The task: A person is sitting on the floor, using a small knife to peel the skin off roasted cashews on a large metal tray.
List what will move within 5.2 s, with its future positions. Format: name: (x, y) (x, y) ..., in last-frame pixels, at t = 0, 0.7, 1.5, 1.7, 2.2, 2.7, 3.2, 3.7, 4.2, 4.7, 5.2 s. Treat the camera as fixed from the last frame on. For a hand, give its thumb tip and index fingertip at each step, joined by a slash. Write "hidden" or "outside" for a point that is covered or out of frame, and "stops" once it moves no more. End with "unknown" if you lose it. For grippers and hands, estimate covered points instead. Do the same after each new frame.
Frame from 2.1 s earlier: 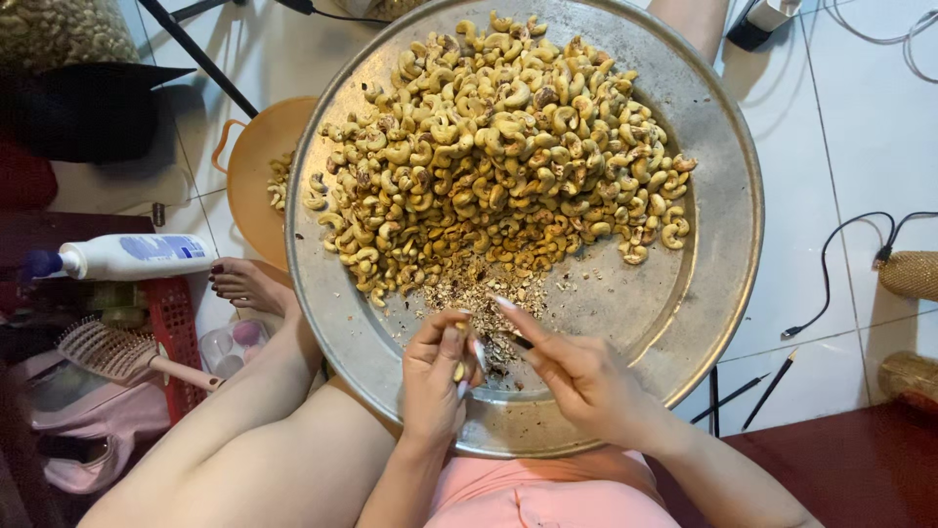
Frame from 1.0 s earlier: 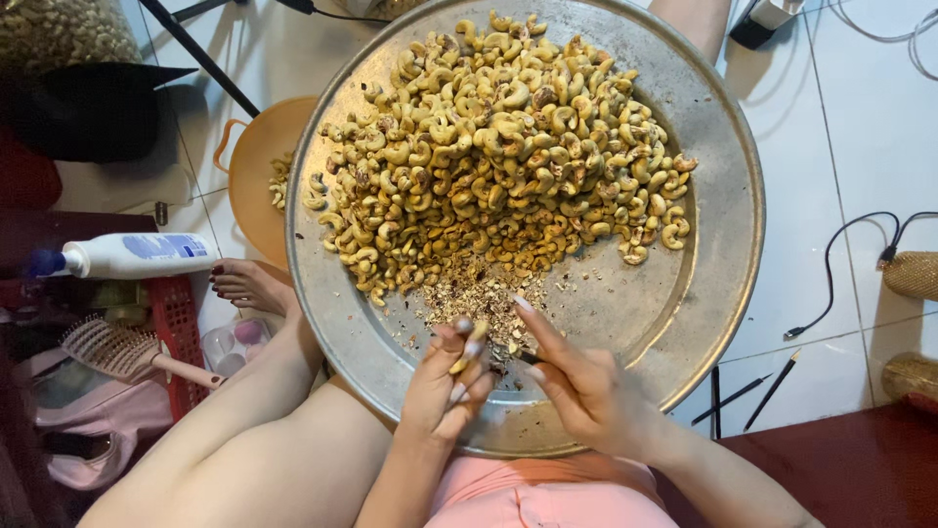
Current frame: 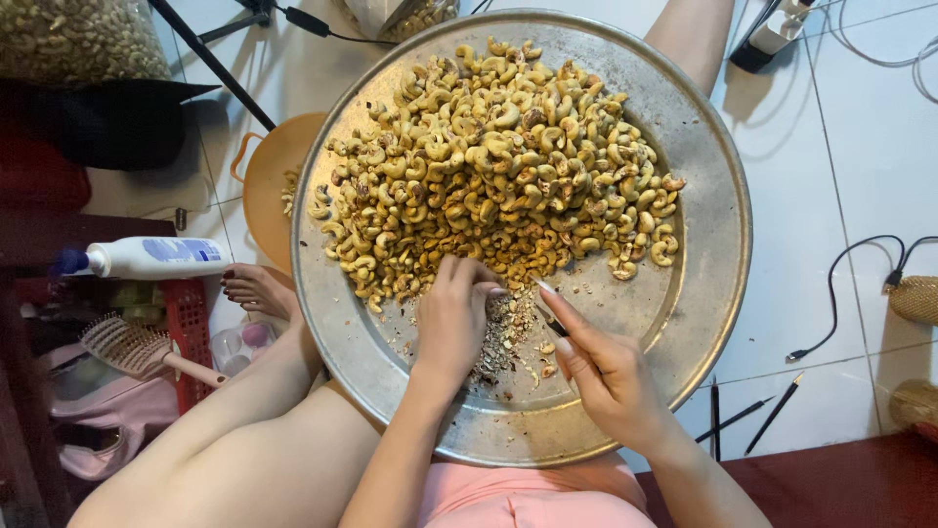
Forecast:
small knife: (555, 326) (562, 333) (484, 356) (477, 359) (472, 360) (471, 360) (473, 362) (473, 358) (477, 362) (476, 361) (499, 345)
roasted cashew: hidden hidden (459, 375) (455, 379) (452, 382) (450, 380) (448, 383) (454, 383) (454, 384) (444, 377) (433, 371)
roasted cashew: hidden (492, 280) (460, 335) (455, 338) (451, 341) (449, 343) (448, 348) (456, 349) (455, 354) (446, 347) (440, 329)
left hand: (490, 281)/(488, 281) (486, 280)/(489, 275) (459, 336)/(471, 333) (456, 340)/(466, 336) (453, 342)/(461, 339) (445, 342)/(462, 341) (439, 348)/(462, 347) (447, 346)/(470, 346) (456, 345)/(469, 350) (432, 348)/(458, 343) (437, 326)/(456, 319)
right hand: (559, 345)/(546, 291) (566, 352)/(549, 299) (493, 373)/(473, 320) (488, 376)/(465, 324) (484, 377)/(458, 331) (478, 377)/(457, 328) (479, 378)/(457, 326) (477, 372)/(454, 321) (481, 373)/(455, 325) (485, 381)/(462, 331) (501, 362)/(487, 309)

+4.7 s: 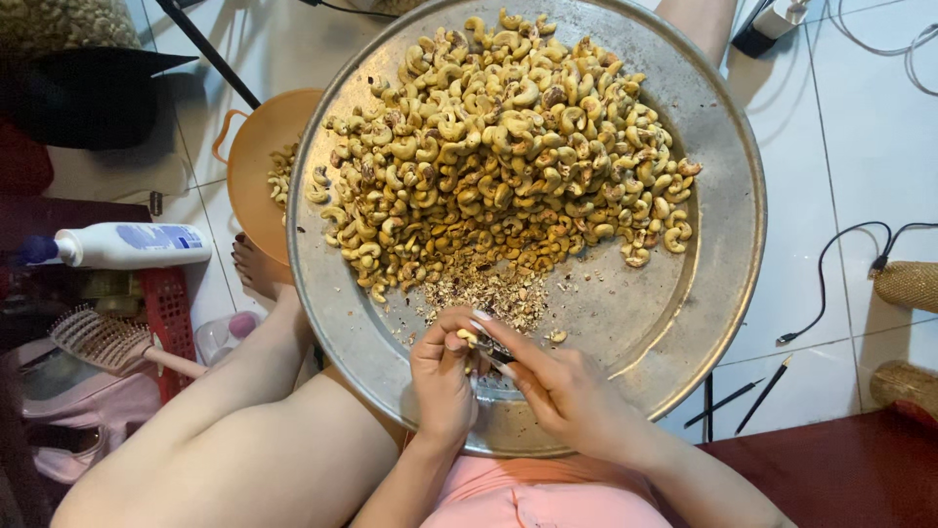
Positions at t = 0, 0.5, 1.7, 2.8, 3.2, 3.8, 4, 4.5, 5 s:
small knife: (498, 352) (522, 335) (504, 352) (569, 316) (608, 312) (601, 322) (595, 312) (496, 376) (485, 364)
roasted cashew: (466, 337) (456, 318) (477, 339) hidden hidden hidden hidden hidden hidden
left hand: (453, 339)/(477, 333) (453, 315)/(472, 307) (467, 332)/(491, 334) (177, 241)/(222, 229) (349, 260)/(398, 239) (541, 270)/(533, 262) (495, 289)/(492, 279) (459, 359)/(483, 342) (461, 360)/(472, 339)
right hand: (507, 372)/(484, 320) (524, 352)/(510, 297) (510, 366)/(488, 313) (572, 331)/(558, 270) (607, 329)/(596, 272) (602, 336)/(582, 281) (598, 330)/(577, 277) (500, 377)/(475, 317) (491, 375)/(489, 316)

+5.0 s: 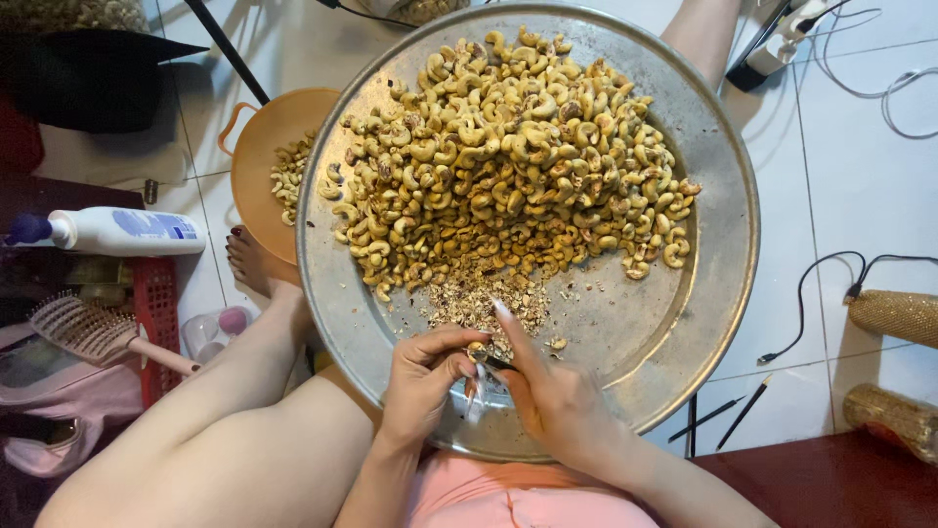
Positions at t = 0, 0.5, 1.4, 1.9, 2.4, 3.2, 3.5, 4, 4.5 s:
small knife: (498, 362) (516, 344) (507, 363) (511, 361) (515, 378) (548, 355) (527, 359) (508, 369) (509, 367)
left hand: (475, 357)/(485, 338) (474, 351)/(474, 327) (490, 373)/(491, 351) (495, 375)/(492, 354) (501, 384)/(498, 355) (481, 347)/(486, 324) (466, 343)/(484, 331) (474, 355)/(494, 344) (477, 353)/(497, 342)
right hand: (503, 374)/(506, 315) (520, 364)/(502, 319) (516, 383)/(488, 340) (520, 381)/(491, 341) (528, 392)/(492, 345) (549, 370)/(524, 320) (530, 369)/(511, 306) (515, 375)/(494, 313) (520, 373)/(498, 309)

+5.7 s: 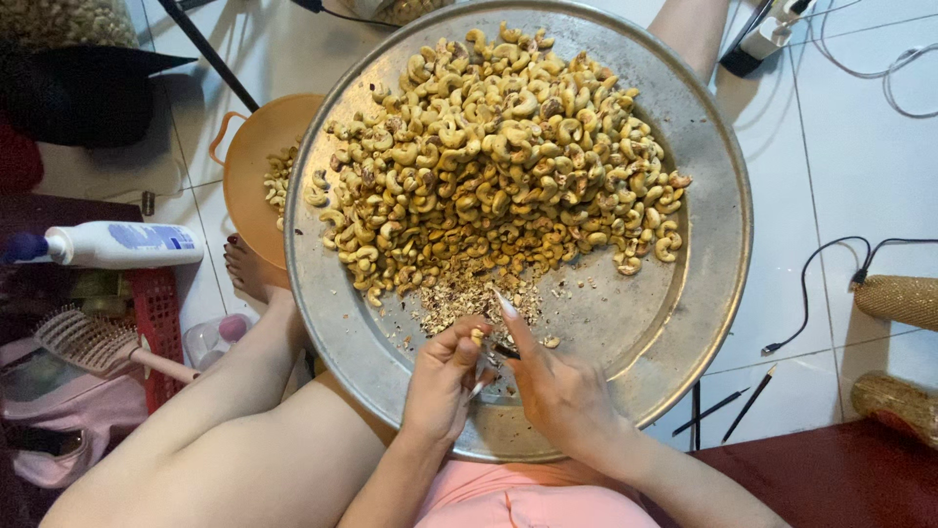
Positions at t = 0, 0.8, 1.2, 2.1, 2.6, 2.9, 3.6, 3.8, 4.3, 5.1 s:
small knife: (506, 351) (586, 311) (564, 334) (488, 378) (489, 376) (493, 365) (504, 351) (504, 359) (500, 373) (520, 354)
roasted cashew: hidden hidden (490, 304) (473, 350) (475, 350) (470, 348) (467, 337) (468, 341) (481, 351) (465, 336)
left hand: (475, 343)/(490, 332) (529, 273)/(526, 252) (498, 317)/(497, 295) (458, 361)/(483, 344) (462, 360)/(483, 340) (462, 362)/(479, 341) (463, 349)/(475, 328) (462, 345)/(479, 327) (476, 355)/(488, 346) (472, 347)/(473, 323)
right hand: (512, 362)/(514, 312) (592, 327)/(601, 270) (570, 349)/(558, 284) (496, 381)/(472, 316) (498, 378)/(473, 315) (499, 377)/(480, 309) (512, 367)/(497, 315) (511, 370)/(487, 306) (509, 377)/(481, 321) (520, 363)/(498, 308)

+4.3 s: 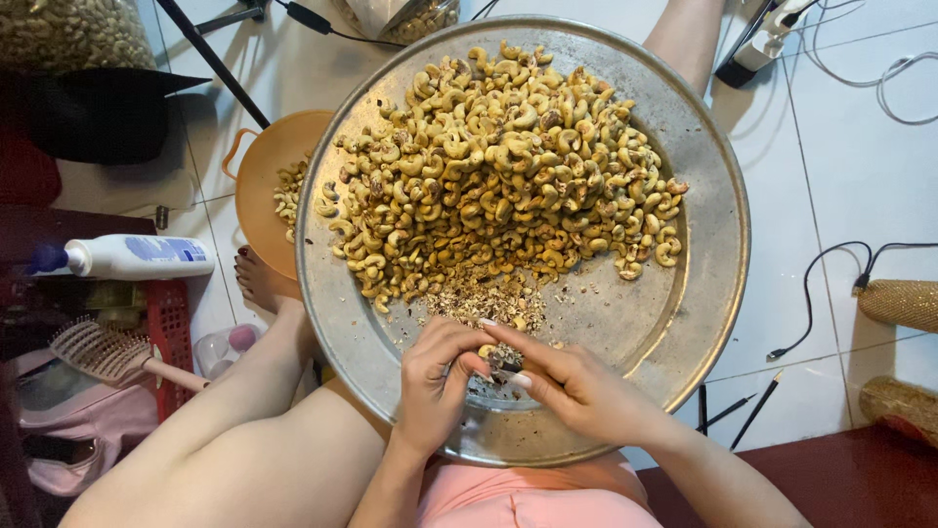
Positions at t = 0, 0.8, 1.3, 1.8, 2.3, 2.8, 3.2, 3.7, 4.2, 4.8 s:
small knife: (506, 374) (525, 355) (520, 354) (516, 359) (504, 364) (507, 361) (507, 374) (513, 359) (501, 369) (499, 364)
roasted cashew: (487, 352) (471, 339) (467, 333) (472, 338) (478, 353) (481, 352) (485, 356) (466, 333) (468, 345) (475, 347)
left hand: (483, 355)/(494, 348) (478, 349)/(479, 326) (467, 332)/(482, 328) (468, 343)/(491, 327) (470, 364)/(492, 349) (474, 362)/(492, 349) (489, 361)/(499, 343) (463, 345)/(470, 319) (472, 353)/(475, 334) (468, 362)/(485, 336)
right hand: (515, 377)/(486, 323) (525, 363)/(503, 310) (524, 367)/(509, 303) (519, 372)/(502, 307) (512, 378)/(489, 326) (514, 376)/(488, 325) (519, 379)/(491, 328) (517, 372)/(503, 309) (504, 380)/(487, 313) (503, 374)/(481, 328)

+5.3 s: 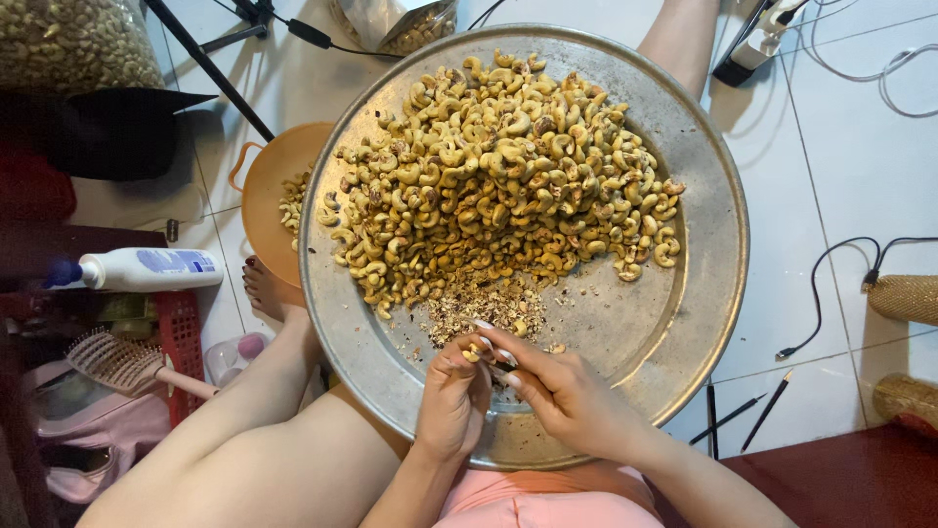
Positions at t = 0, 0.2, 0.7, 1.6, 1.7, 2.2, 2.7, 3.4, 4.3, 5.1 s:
small knife: (501, 367) (503, 367) (595, 320) (569, 337) (576, 326) (609, 326) (568, 335) (504, 364) (494, 378) (505, 360)
roasted cashew: hidden hidden hidden hidden hidden hidden (489, 305) (481, 357) (473, 354) (476, 348)
left hand: (467, 360)/(478, 365) (465, 362)/(491, 346) (487, 323)/(492, 309) (483, 323)/(489, 317) (478, 304)/(487, 310) (522, 271)/(524, 258) (486, 307)/(497, 291) (490, 366)/(492, 341) (473, 362)/(484, 342) (482, 354)/(486, 333)
right hand: (508, 378)/(482, 325) (511, 377)/(484, 328) (599, 339)/(601, 270) (570, 348)/(556, 288) (576, 342)/(563, 282) (611, 337)/(597, 282) (572, 348)/(553, 290) (515, 375)/(491, 321) (504, 382)/(478, 327) (515, 373)/(490, 315)

